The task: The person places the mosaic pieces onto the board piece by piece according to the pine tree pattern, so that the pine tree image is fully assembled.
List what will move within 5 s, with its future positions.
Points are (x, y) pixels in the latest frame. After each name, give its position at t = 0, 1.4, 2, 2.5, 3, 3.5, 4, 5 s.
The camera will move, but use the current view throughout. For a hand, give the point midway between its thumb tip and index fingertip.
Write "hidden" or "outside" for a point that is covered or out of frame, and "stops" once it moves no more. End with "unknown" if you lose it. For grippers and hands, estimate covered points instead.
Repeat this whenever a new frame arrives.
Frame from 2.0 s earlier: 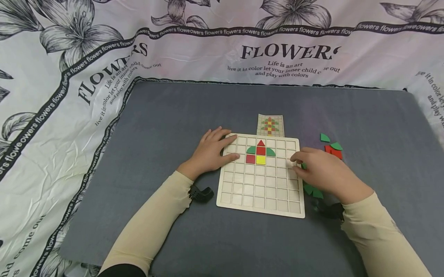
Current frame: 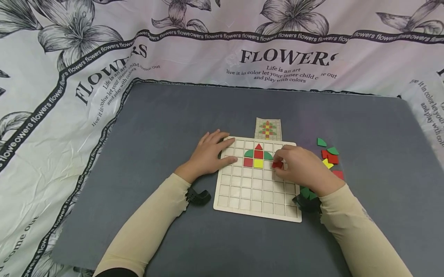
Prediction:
red square tile: (277, 165) (268, 164) stops
green quarter-circle tile: (321, 142) (321, 142) (320, 141) (320, 140) (319, 142) (311, 149) (293, 156) (278, 166)
right hand: (279, 168) (274, 164) (303, 147) (322, 141) (320, 144) (313, 149) (295, 156) (280, 166)

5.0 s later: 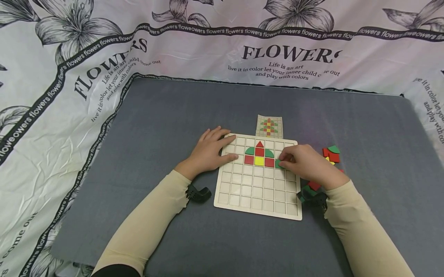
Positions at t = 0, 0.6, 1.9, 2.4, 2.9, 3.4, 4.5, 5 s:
green quarter-circle tile: (334, 149) (334, 149) (332, 148) (329, 145) (318, 143) (292, 147) (245, 156) (240, 159)
right hand: (282, 164) (282, 164) (332, 147) (330, 146) (320, 141) (294, 147) (248, 154) (240, 155)

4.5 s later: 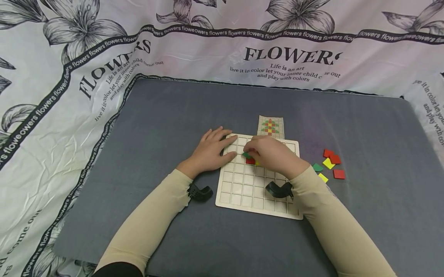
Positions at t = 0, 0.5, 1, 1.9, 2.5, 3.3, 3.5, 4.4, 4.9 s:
red square tile: (316, 184) (316, 184) (316, 184) (316, 184) (316, 184) (316, 184) (316, 184) (315, 179) (310, 175)
right hand: (250, 154) (241, 155) (241, 159) (257, 161) (296, 157) (315, 182) (315, 184) (317, 180) (312, 176)

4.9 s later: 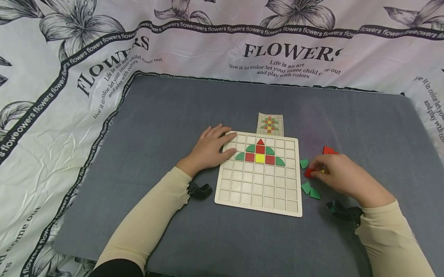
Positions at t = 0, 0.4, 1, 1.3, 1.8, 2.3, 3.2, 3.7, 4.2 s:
red square tile: (309, 172) (297, 166) (274, 161) (264, 165) (259, 168) stops
right hand: (311, 174) (299, 167) (276, 161) (267, 165) (261, 168) (260, 168) (281, 162) (302, 161) (305, 164)

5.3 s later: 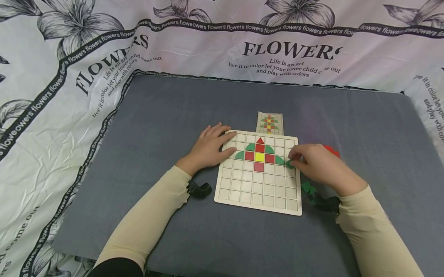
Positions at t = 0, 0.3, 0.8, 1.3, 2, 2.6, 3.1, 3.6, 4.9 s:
green quarter-circle tile: (289, 165) (280, 164) (271, 168) stops
green quarter-circle tile: (306, 186) (306, 186) (306, 186) (306, 186) (306, 186) (306, 186) (306, 186) (306, 185) (297, 164)
right hand: (293, 163) (282, 163) (272, 165) (269, 167) (270, 169) (287, 162) (302, 172) (307, 185) (300, 166)

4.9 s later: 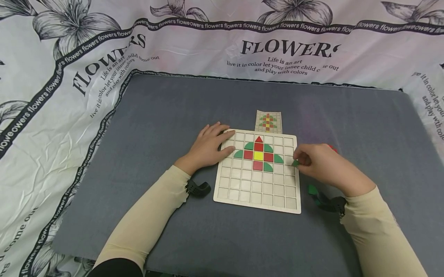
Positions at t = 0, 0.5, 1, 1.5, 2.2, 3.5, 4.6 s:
green quarter-circle tile: (296, 162) (275, 157) (257, 158) (248, 162) stops
right hand: (299, 165) (278, 158) (259, 158) (250, 160) (249, 164) (266, 163) (309, 152)

